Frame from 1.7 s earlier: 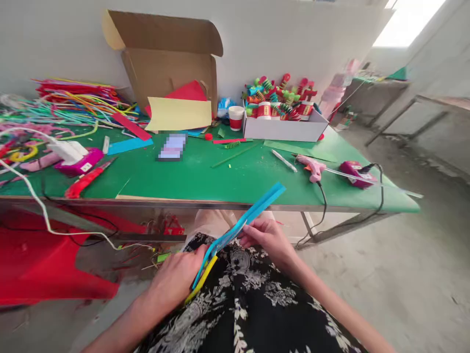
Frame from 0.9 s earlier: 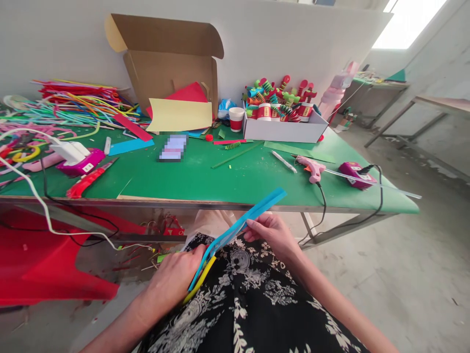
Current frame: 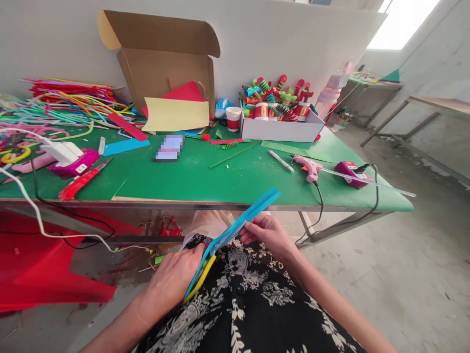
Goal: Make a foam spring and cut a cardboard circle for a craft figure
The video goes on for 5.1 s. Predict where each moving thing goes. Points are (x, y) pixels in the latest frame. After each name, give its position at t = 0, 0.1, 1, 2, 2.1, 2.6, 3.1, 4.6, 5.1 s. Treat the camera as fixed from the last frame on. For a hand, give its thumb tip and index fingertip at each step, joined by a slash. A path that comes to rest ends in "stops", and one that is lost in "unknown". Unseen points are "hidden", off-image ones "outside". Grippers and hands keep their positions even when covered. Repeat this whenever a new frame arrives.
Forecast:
blue foam strip: (243, 220) (243, 220) (244, 219) (243, 221) (243, 221) (243, 221) (241, 223) (237, 228) (237, 228)

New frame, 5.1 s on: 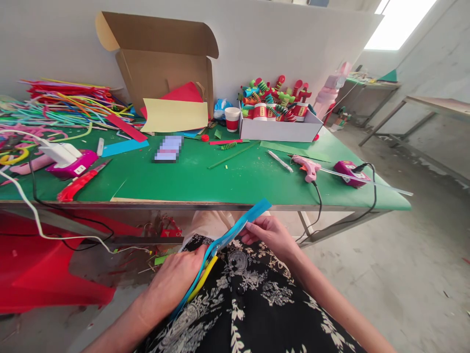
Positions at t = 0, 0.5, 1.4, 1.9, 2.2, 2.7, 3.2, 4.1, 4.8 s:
left hand: (195, 263)/(204, 257) (190, 263)/(203, 258) (196, 260)/(205, 255) (194, 262)/(205, 256) (194, 263)/(205, 255) (193, 261)/(203, 256) (195, 259)/(205, 254) (193, 260)/(206, 251) (195, 260)/(208, 248)

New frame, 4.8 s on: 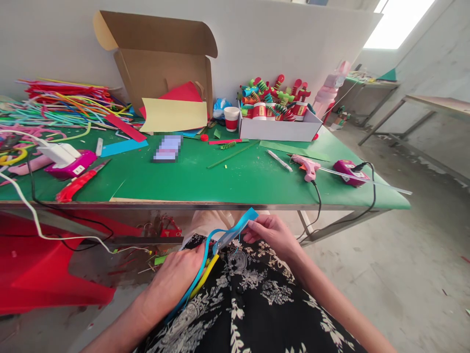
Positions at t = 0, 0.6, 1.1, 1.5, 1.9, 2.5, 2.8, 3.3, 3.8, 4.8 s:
yellow-handled scissors: (213, 255) (215, 252) (215, 252) (215, 252) (215, 252) (217, 251) (217, 251) (213, 250) (183, 227) (119, 180)
blue foam strip: (236, 228) (237, 230) (237, 229) (237, 229) (236, 229) (236, 231) (236, 231) (237, 231) (239, 221) (223, 210)
blue foam strip offcut: hidden hidden hidden hidden hidden hidden hidden (200, 269) (184, 241) (151, 186)
right hand: (245, 220)/(244, 232) (244, 223)/(240, 234) (244, 223)/(240, 234) (243, 223)/(240, 235) (245, 220)/(243, 229) (242, 223)/(239, 233) (243, 223)/(241, 234) (246, 219)/(243, 230) (268, 192)/(265, 198) (240, 159)/(238, 167)

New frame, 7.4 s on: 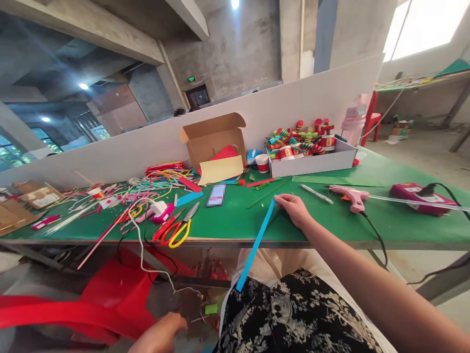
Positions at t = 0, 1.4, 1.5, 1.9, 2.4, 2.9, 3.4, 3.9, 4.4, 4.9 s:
blue foam strip: (256, 243) (259, 230) (260, 240) (234, 242) (247, 216) (243, 218) (246, 208) (247, 220) stops
green foam strip: (263, 196) (280, 186) (276, 183) (299, 212) (288, 222) (279, 216) (280, 199) (282, 201) (297, 221) (297, 223)
left hand: (180, 342)/(188, 330) (256, 199)/(260, 198) (258, 202)/(261, 202) (268, 215)/(260, 213) (267, 182)/(265, 186) (262, 181)/(259, 185) (264, 179)/(260, 187) (267, 192)/(264, 194) (266, 189)/(262, 189) (264, 186)/(263, 186)
right hand: (271, 195)/(273, 200) (273, 191)/(276, 198) (272, 188)/(275, 193) (287, 170)/(281, 173) (265, 179)/(264, 185) (265, 178)/(266, 182) (270, 175)/(270, 182) (266, 176)/(268, 180) (272, 178)/(275, 181) (269, 182)/(272, 185)

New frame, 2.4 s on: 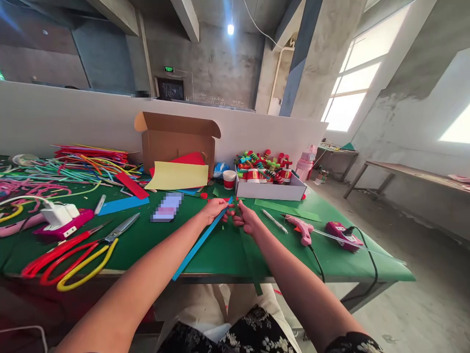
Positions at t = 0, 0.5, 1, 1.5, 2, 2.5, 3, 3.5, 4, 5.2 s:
blue foam strip: (203, 238) (199, 242) (205, 231) (204, 246) (205, 243) (202, 243) (206, 248) (202, 252) (201, 251) (208, 251)
green foam strip: (249, 251) (241, 239) (247, 212) (238, 211) (252, 249) (261, 248) (259, 249) (262, 246) (262, 245) (253, 243)
left hand: (232, 201)/(230, 206) (228, 200)/(223, 204) (230, 198)/(225, 206) (231, 213)/(227, 214) (230, 209)/(226, 209) (229, 205)/(227, 205) (231, 205)/(229, 205) (234, 206)/(231, 207) (231, 202)/(230, 206) (235, 208)/(233, 208)
right hand: (232, 199)/(230, 205) (232, 197)/(231, 202) (238, 195)/(235, 202) (233, 196)/(234, 200) (239, 198)/(241, 202) (235, 203)/(237, 206) (233, 202)/(239, 205) (236, 200)/(239, 205) (230, 208)/(235, 210) (231, 206)/(238, 209)

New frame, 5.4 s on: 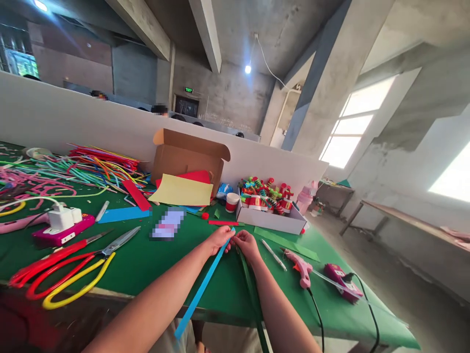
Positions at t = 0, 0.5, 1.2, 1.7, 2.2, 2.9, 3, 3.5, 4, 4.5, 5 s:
blue foam strip: (207, 278) (204, 279) (199, 287) (199, 286) (199, 286) (197, 290) (198, 289) (197, 294) (202, 285) (205, 291) (204, 292)
green foam strip: (253, 292) (270, 276) (258, 250) (258, 250) (258, 250) (258, 250) (258, 250) (258, 250) (258, 250) hidden hidden
pink hot glue gun: (301, 267) (301, 267) (301, 267) (299, 266) (303, 267) (309, 270) (295, 266) (273, 257) (272, 254) (264, 253) (261, 253)
left hand: (237, 230)/(232, 234) (235, 229)/(229, 231) (239, 241)/(236, 243) (244, 244)/(236, 245) (240, 241)/(236, 242) (245, 244)/(238, 243) (246, 248)/(238, 247) (243, 249)/(239, 248) (240, 246)/(239, 247) (238, 250)/(237, 248) (237, 250)/(237, 248)
right hand: (229, 235)/(237, 238) (240, 239)/(247, 242) (297, 251)/(302, 255) (300, 268)/(308, 285) unknown

